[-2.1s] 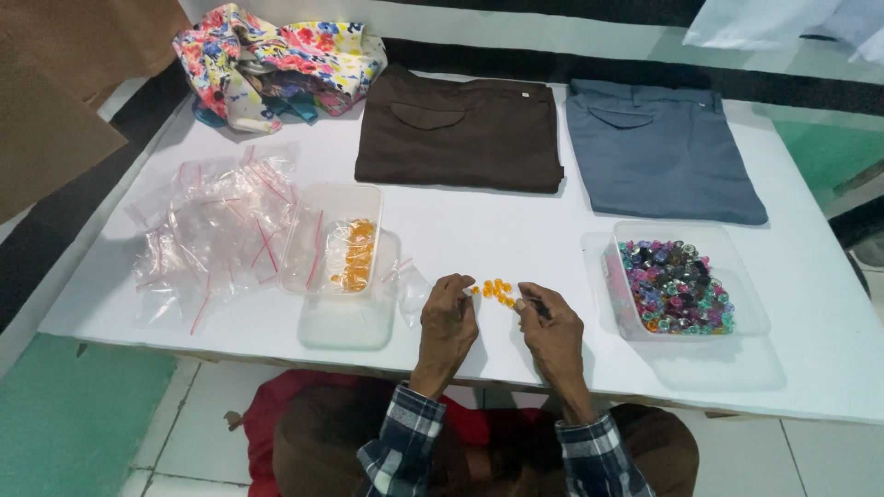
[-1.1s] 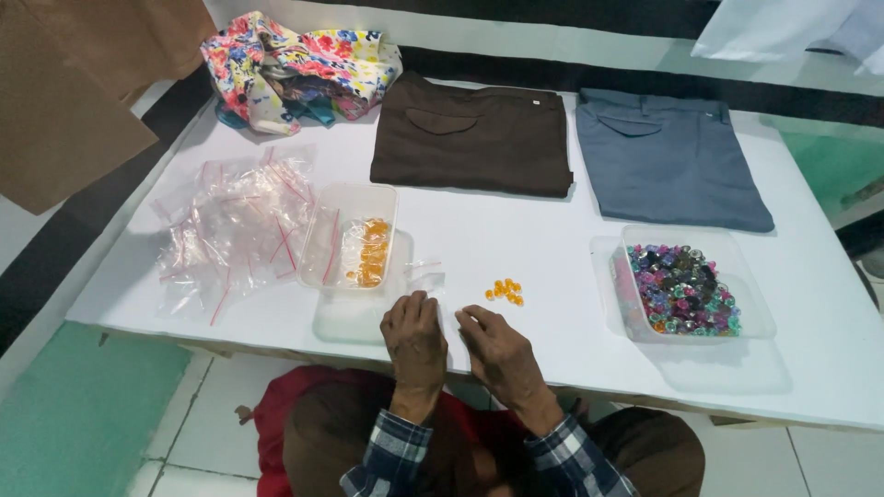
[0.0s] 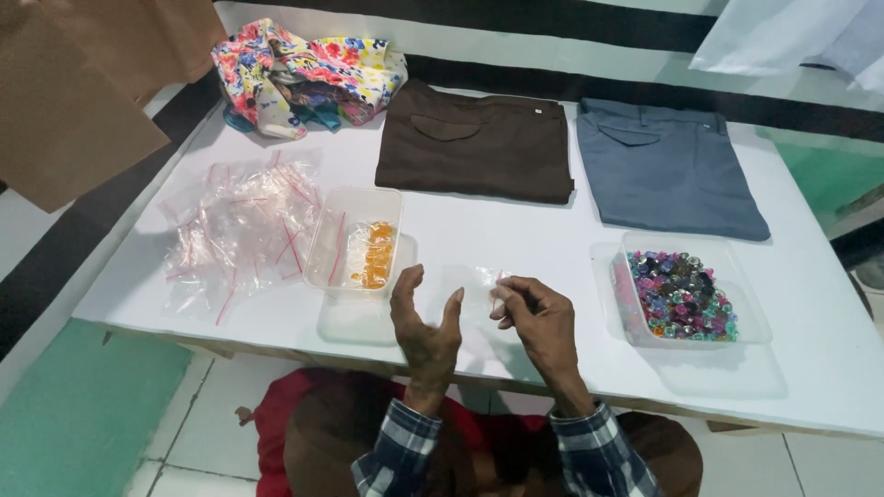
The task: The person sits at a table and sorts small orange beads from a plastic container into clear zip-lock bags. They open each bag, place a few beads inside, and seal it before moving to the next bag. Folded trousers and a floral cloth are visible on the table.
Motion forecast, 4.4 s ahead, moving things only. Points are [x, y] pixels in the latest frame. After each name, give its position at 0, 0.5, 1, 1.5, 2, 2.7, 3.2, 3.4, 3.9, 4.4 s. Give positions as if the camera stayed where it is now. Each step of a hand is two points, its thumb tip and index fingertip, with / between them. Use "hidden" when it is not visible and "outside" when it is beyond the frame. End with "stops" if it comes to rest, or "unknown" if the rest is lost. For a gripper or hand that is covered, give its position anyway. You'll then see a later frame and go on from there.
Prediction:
small clear zip-lock bag: [477, 289] [490, 288] [497, 282] [494, 280] [479, 272] [488, 282] [477, 272] [484, 276] [484, 279] [470, 266]
left hand: [461, 292]/[420, 270] [490, 304]/[491, 280] [479, 288]/[484, 272] [481, 279]/[486, 276] [465, 266]/[476, 265] [473, 266]/[487, 261] [461, 264]/[474, 261] [466, 266]/[479, 264] [467, 262]/[480, 262] [454, 254]/[466, 252]
right hand: [501, 290]/[495, 282] [492, 294]/[488, 287] [503, 301]/[492, 273] [513, 291]/[497, 278] [517, 310]/[519, 300] [500, 276]/[490, 270] [521, 293]/[522, 285] [512, 283]/[510, 271] [497, 278]/[489, 268] [509, 305]/[512, 291]

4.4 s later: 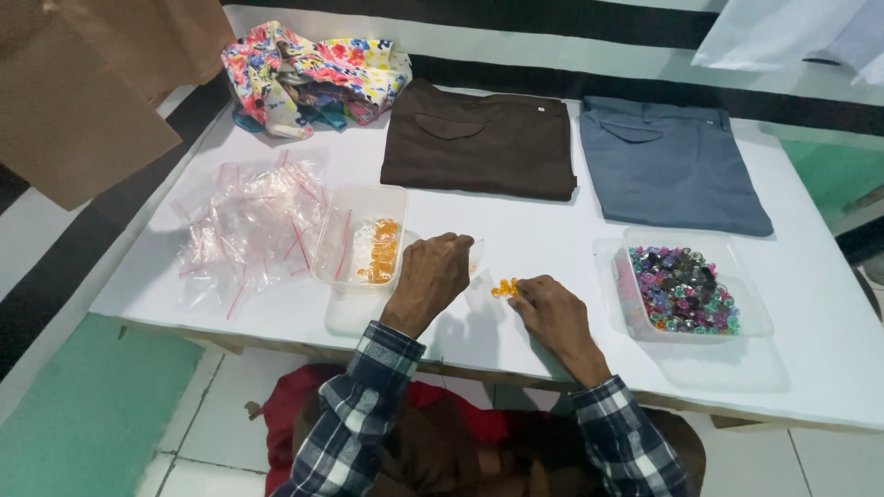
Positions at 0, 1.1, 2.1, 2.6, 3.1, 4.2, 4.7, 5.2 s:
small clear zip-lock bag: [475, 260] [478, 265] [470, 261] [485, 268] [477, 270] [472, 267] [474, 268] [479, 278]
small bunch of orange beads: [506, 289] [506, 289] [506, 289] [506, 289] [506, 289] [470, 283] [472, 281] [479, 291]
left hand: [459, 248]/[471, 246] [463, 255]/[475, 254] [454, 251]/[466, 248] [468, 256]/[481, 253] [459, 260]/[473, 255] [454, 257]/[467, 254] [459, 255]/[469, 252] [464, 264]/[476, 266]
right hand: [514, 299]/[516, 285] [515, 290]/[513, 280] [517, 289]/[513, 273] [507, 265]/[502, 253] [499, 271]/[496, 261] [496, 297]/[497, 292] [507, 285]/[506, 274] [483, 267]/[482, 263]

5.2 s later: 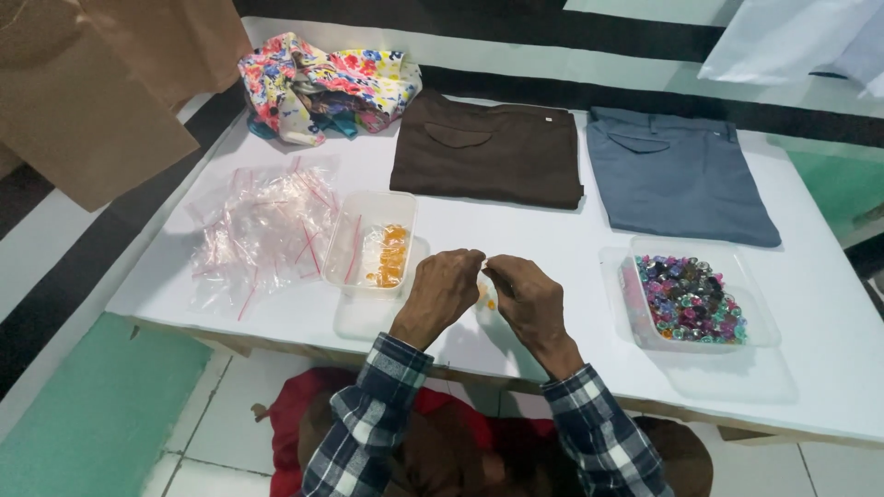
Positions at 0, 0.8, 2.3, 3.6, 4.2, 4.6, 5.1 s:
small clear zip-lock bag: [483, 282] [475, 273] [475, 282] [477, 308] [368, 262] stops
small bunch of orange beads: [483, 294] [472, 285] [474, 292] [476, 319] [374, 272] stops
left hand: [469, 268]/[480, 269] [457, 262]/[469, 259] [461, 264]/[473, 266] [472, 290]/[480, 284] [340, 255]/[337, 254] [343, 274]/[354, 249] [356, 278]/[356, 281]
right hand: [487, 270]/[487, 267] [500, 306]/[499, 290] [481, 269]/[481, 265] [486, 287]/[483, 279] [388, 238]/[381, 241] [393, 271]/[381, 264] [368, 285]/[382, 290]

